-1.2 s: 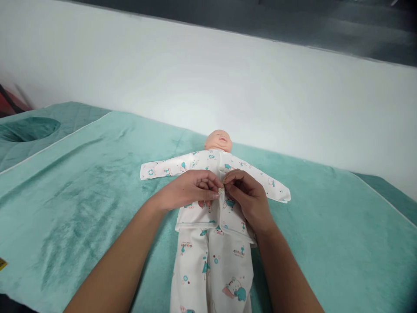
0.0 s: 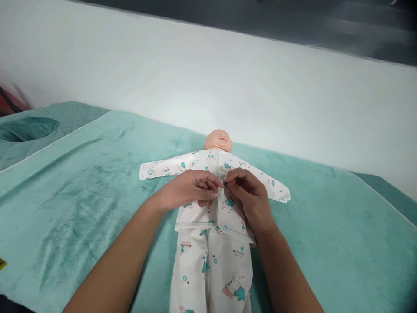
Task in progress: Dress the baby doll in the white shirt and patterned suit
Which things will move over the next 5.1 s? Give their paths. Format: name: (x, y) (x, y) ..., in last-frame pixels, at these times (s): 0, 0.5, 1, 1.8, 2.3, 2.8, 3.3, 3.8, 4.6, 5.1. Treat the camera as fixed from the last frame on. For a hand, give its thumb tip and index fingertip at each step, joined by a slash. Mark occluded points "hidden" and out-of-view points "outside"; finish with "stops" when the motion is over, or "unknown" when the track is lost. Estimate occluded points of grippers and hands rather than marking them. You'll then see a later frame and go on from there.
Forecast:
left hand: (218, 194)/(224, 190) (215, 185)/(217, 186) (182, 233)/(189, 226) (149, 184)/(145, 172) (142, 169)/(146, 156) (138, 169)/(144, 158) (135, 168)/(137, 158) (139, 164)/(137, 160) (115, 173)/(116, 158) outside
right hand: (230, 182)/(230, 182) (225, 195)/(222, 186) (250, 242)/(247, 230) (287, 217)/(289, 213) (283, 185)/(283, 180) (291, 185)/(291, 183) (245, 169)/(240, 165) (221, 154)/(218, 154) (201, 291)/(193, 249) outside

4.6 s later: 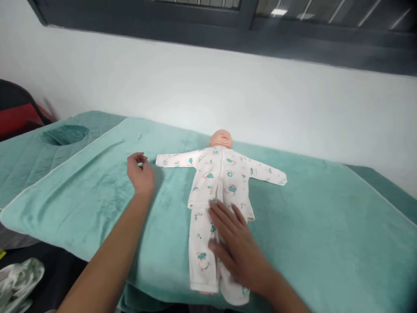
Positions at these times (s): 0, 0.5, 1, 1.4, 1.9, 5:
patterned baby pants: (210, 248) (220, 242) (219, 250) (221, 253) (223, 237) (223, 237)
left hand: (144, 166)/(143, 155) (215, 288)/(218, 263) (210, 302)/(221, 303) (201, 301)/(213, 303) (200, 278)/(207, 258) unknown
right hand: (214, 240)/(207, 211) (240, 301)/(239, 304) outside outside (225, 285)/(230, 257) (271, 228)/(269, 216)

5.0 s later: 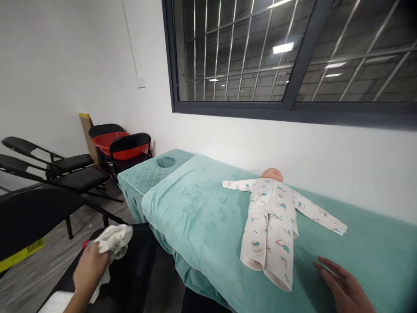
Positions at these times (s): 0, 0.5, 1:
crumpled white garment: hidden (324, 250) outside
right hand: (322, 267)/(322, 260) (279, 249)/(284, 219) outside

